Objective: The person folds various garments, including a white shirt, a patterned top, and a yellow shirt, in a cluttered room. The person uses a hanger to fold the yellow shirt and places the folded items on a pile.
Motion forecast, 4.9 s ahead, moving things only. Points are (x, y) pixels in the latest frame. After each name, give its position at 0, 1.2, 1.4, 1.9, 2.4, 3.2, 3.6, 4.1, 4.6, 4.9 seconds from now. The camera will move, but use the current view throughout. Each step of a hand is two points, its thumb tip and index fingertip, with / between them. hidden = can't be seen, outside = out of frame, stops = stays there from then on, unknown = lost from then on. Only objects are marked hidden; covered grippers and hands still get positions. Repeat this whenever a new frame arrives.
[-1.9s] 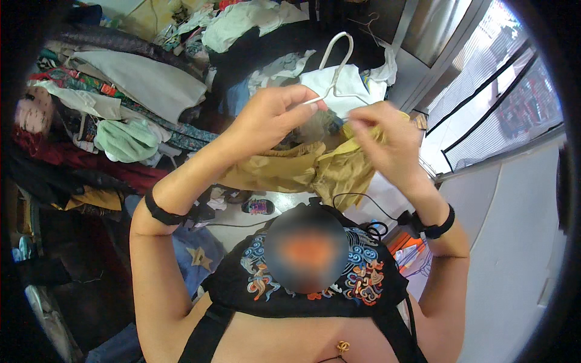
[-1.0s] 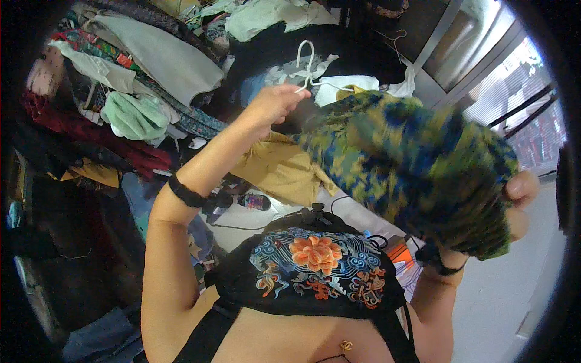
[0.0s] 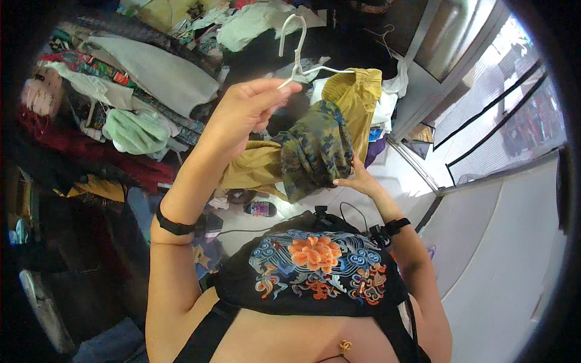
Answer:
white wire hanger: (299, 78) (282, 117) (280, 126) (264, 161) (246, 159) (286, 135) (250, 78) (296, 109) (364, 171) (408, 208)
green and blue camouflage garment: (316, 150) (476, 254) (491, 254) (348, 43) (348, 89) stops
mustard yellow trousers: (286, 154) (301, 157) (299, 159) (286, 176) (284, 179) (320, 160) (304, 164) (318, 196) (366, 216) (398, 224)
left hand: (287, 89)/(297, 89) (278, 123)/(283, 124) (274, 131)/(279, 133) (259, 168)/(261, 168) (236, 165)/(239, 164) (267, 141)/(271, 145) (211, 91)/(226, 89) (301, 129)/(307, 122) (356, 218)/(368, 204) (374, 226)/(405, 211)

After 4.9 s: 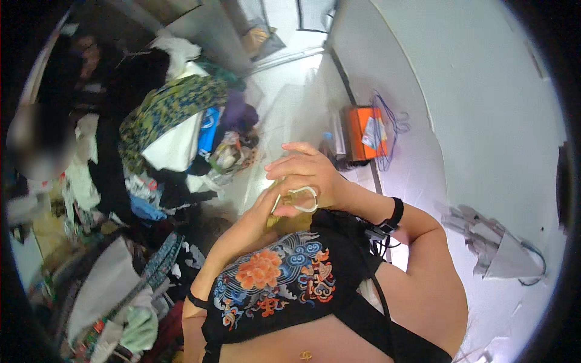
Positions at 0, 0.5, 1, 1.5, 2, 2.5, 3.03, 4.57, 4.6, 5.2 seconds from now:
white wire hanger: (280, 198) (327, 123) (387, 121) (384, 124) (380, 125) (382, 113) hidden hidden hidden hidden
mustard yellow trousers: (292, 213) (329, 142) (324, 89) (328, 87) (323, 94) (306, 112) (219, 230) (155, 344) (154, 345) (164, 341)
left hand: (282, 231)/(288, 184) (308, 135)/(326, 118) (306, 107)/(310, 102) (310, 100)/(312, 97) (307, 105)/(308, 102) (285, 118)/(284, 113) (235, 226)/(209, 204) outside outside outside
right hand: (278, 203)/(284, 189) (341, 122)/(340, 130) (392, 113)/(389, 115) (389, 123)/(386, 122) (382, 124)/(380, 121) (370, 126)/(374, 118) (235, 232)/(182, 203) (100, 291)/(88, 284) (97, 293)/(87, 284) (125, 288)/(121, 285)

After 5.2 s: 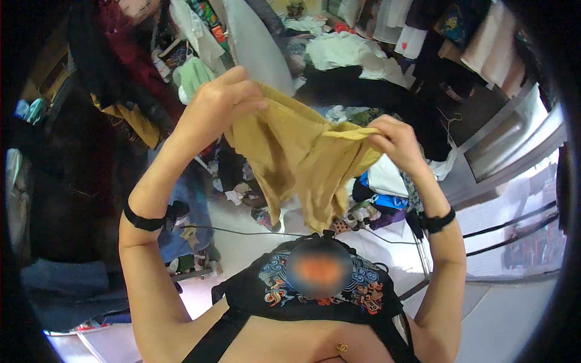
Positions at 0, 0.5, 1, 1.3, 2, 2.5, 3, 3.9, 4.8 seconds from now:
mustard yellow trousers: (304, 154) (304, 165) (313, 174) (322, 174) (355, 176) (363, 169) (358, 160) (316, 191) (314, 191)
left hand: (258, 102)/(249, 96) (248, 144)/(228, 131) (237, 131)/(209, 135) (265, 130)/(234, 126) (331, 142)/(314, 129) (364, 137)/(353, 130) (360, 122)/(351, 122) (315, 163)/(307, 164) (301, 152)/(304, 152)
right hand: (374, 137)/(373, 131) (381, 143)/(381, 146) (394, 167)/(387, 150) (405, 168)/(400, 157) (392, 163)/(397, 152) (389, 139)/(392, 134) (388, 120)/(401, 116) (331, 157)/(331, 158) (337, 172)/(338, 172)

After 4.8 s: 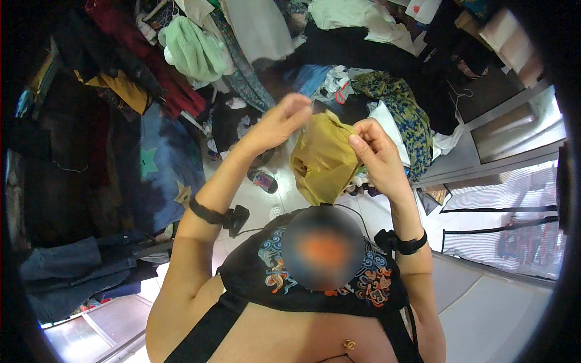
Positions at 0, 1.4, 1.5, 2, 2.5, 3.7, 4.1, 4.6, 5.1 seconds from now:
mustard yellow trousers: (324, 159) (293, 175) (289, 176) (319, 175) (341, 160) (383, 125) (373, 138) (360, 147) (356, 169)
left hand: (309, 113)/(312, 113) (281, 154)/(258, 158) (278, 158)/(252, 158) (267, 158)/(257, 168) (277, 157)/(264, 154) (280, 70)/(281, 72) (301, 88)/(294, 91) (302, 81)/(296, 104) (306, 126)/(291, 148)
right hand: (352, 139)/(353, 139) (325, 177)/(316, 155) (315, 173)/(302, 156) (373, 166)/(380, 160) (412, 152)/(417, 143) (475, 139)/(477, 134) (460, 142)/(454, 135) (456, 144)/(450, 152) (444, 138)/(437, 148)

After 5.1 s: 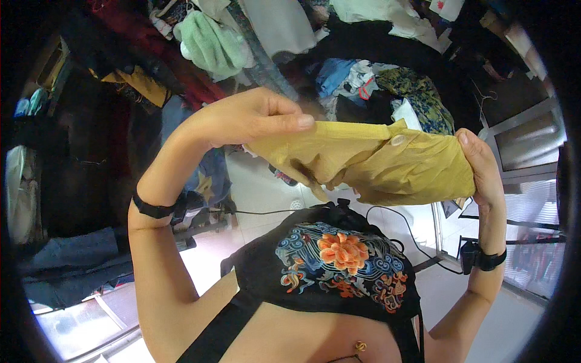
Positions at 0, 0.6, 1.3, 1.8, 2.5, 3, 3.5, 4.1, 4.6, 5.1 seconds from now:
mustard yellow trousers: (363, 162) (346, 169) (332, 167) (333, 161) (344, 149) (358, 149) (385, 151) (430, 152) (416, 145) (411, 131)
left hand: (309, 114)/(297, 137) (308, 124)/(299, 150) (355, 108)/(354, 140) (334, 96)/(341, 126) (339, 93)/(351, 118) (329, 85)/(342, 109) (328, 68)/(335, 90) (401, 133)/(394, 112) (392, 78)/(418, 96) (380, 69)/(416, 84)
right hand: (461, 136)/(453, 147) (449, 139)/(442, 151) (348, 156)/(344, 137) (362, 196)/(363, 184) (365, 142)/(368, 128) (411, 160)/(410, 160) (441, 168)/(444, 157) (462, 122)/(446, 125) (447, 114)/(444, 110) (434, 134)/(447, 132)

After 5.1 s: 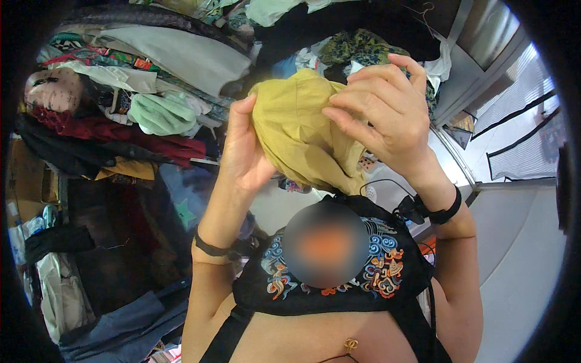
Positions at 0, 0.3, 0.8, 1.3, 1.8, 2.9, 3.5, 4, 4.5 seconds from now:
mustard yellow trousers: (307, 129) (300, 125) (300, 120) (297, 117) (299, 119) (301, 139) (312, 146) (297, 162) (289, 168)
left hand: (247, 93)/(288, 79) (234, 90)/(277, 73) (229, 88)/(276, 71) (225, 87)/(268, 69) (229, 87)/(270, 69) (202, 132)/(226, 118) (258, 145)/(252, 122) (263, 157)/(263, 152) (283, 203)/(280, 187)
right hand: (339, 112)/(348, 103) (344, 134)/(353, 131) (332, 104)/(334, 93) (349, 165)/(349, 153) (328, 132)/(331, 123) (322, 88)/(311, 100) (334, 87)/(340, 101) (336, 150)/(336, 142) (335, 185)/(327, 170)

